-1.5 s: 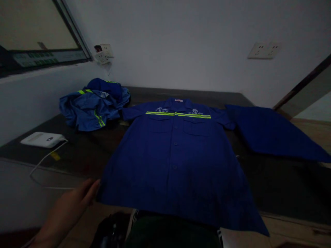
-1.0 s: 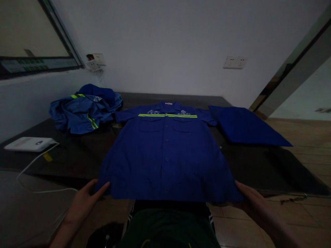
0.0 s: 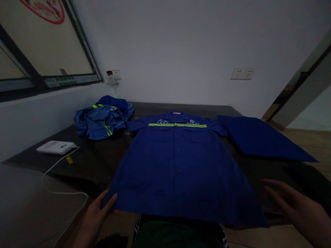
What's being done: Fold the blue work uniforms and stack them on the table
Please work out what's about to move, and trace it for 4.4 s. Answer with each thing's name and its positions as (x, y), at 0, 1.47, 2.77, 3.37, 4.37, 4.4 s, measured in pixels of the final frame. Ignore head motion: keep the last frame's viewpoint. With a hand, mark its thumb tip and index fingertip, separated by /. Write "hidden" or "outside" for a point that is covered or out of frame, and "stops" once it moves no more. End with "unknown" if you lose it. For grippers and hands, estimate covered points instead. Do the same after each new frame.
blue short-sleeved work shirt with reflective stripes: (177, 157) (182, 156) (189, 159) (183, 150) (185, 153) (184, 154)
left hand: (121, 194)/(116, 193) (149, 202)/(157, 186) (153, 142)/(157, 143) (165, 113)/(168, 113) (167, 117)/(167, 116) (168, 118)/(168, 117)

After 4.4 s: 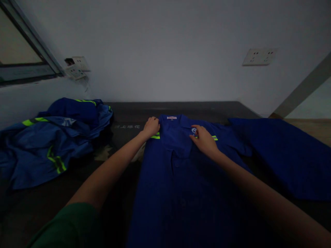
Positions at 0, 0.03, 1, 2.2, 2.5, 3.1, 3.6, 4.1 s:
blue short-sleeved work shirt with reflective stripes: (186, 172) (186, 173) (184, 175) (186, 183) (186, 184) (187, 186) (186, 186) (185, 178)
left hand: (159, 125)/(160, 123) (160, 126)/(160, 124) (163, 127)/(162, 122) (162, 152)/(168, 149) (166, 151)/(168, 150) (168, 152)/(169, 150) (169, 156)/(168, 154) (165, 132)/(160, 126)
right hand: (190, 136)/(191, 127) (189, 134)/(190, 127) (191, 138)/(188, 131) (172, 155)/(171, 154) (172, 157)/(170, 154) (175, 158)/(172, 159) (178, 158)/(171, 157) (173, 168)/(167, 159)

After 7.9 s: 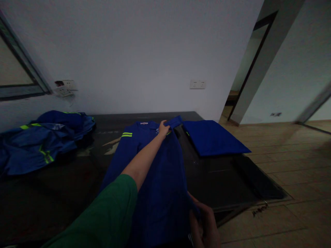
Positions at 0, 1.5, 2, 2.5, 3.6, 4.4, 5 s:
blue short-sleeved work shirt with reflective stripes: (155, 172) (132, 175) (132, 173) (139, 167) (139, 162) (142, 161) (142, 161)
left hand: (169, 127)/(168, 121) (132, 168)/(141, 156) (131, 148)/(135, 141) (132, 146)/(136, 145) (140, 149)/(143, 144) stops
right hand: (191, 212)/(190, 204) (134, 246)/outside (130, 242)/(127, 242) (140, 142)/(136, 144) (145, 134)/(143, 134) (153, 124)/(155, 123) (149, 128)/(152, 127)

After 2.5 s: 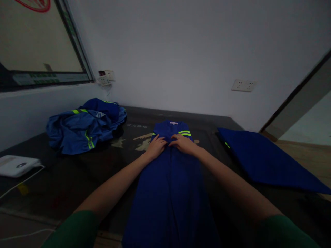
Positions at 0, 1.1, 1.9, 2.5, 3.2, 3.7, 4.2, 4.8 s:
blue short-sleeved work shirt with reflective stripes: (171, 171) (171, 166) (171, 163) (172, 163) stops
left hand: (164, 146)/(167, 145) (174, 153)/(176, 147) stops
right hand: (175, 145)/(169, 146) (178, 136)/(175, 135) (184, 124)/(185, 124) (179, 128)/(181, 128) (174, 132)/(176, 129) (173, 131)/(174, 127) (172, 133)/(173, 129) (186, 124)/(185, 123)

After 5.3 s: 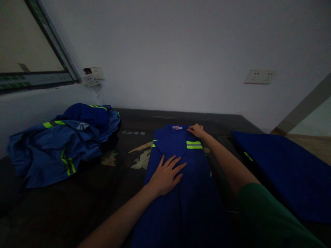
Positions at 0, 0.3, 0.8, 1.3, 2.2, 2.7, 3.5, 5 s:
blue short-sleeved work shirt with reflective stripes: (179, 180) (179, 181) (179, 181) (179, 183) (178, 182) (178, 185) (186, 246) (200, 226)
left hand: (182, 175)/(187, 164) (182, 175)/(187, 164) (182, 176)/(187, 164) (183, 175)/(187, 162) (183, 176)/(186, 162) (184, 176)/(186, 162) outside (170, 168)/(170, 165)
right hand: (188, 130)/(188, 132) (188, 130)/(190, 131) (190, 129)/(189, 126) (183, 138)/(190, 134) (192, 133)/(196, 130) (198, 138)/(199, 132) outside (229, 170)/(224, 166)

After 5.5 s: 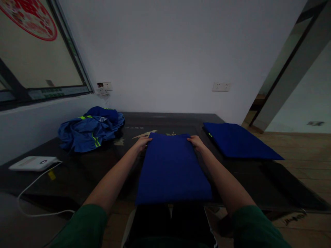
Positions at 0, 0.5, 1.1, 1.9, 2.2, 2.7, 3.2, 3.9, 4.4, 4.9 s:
left hand: (154, 139)/(153, 140) (152, 138)/(152, 140) (153, 137)/(152, 133) (159, 142)/(157, 137) (153, 139)/(151, 137) (152, 137)/(151, 133) (153, 138)/(153, 133) (155, 141)/(151, 137) (151, 138)/(152, 140) (151, 140)/(151, 140)
right hand: (186, 139)/(186, 140) (189, 139)/(189, 136) (189, 138)/(186, 134) (184, 140)/(187, 138) (186, 139)/(187, 138) (186, 137)/(186, 135) (186, 137)/(183, 132) (188, 141)/(190, 139) (188, 140)/(188, 142) (188, 139)/(189, 137)

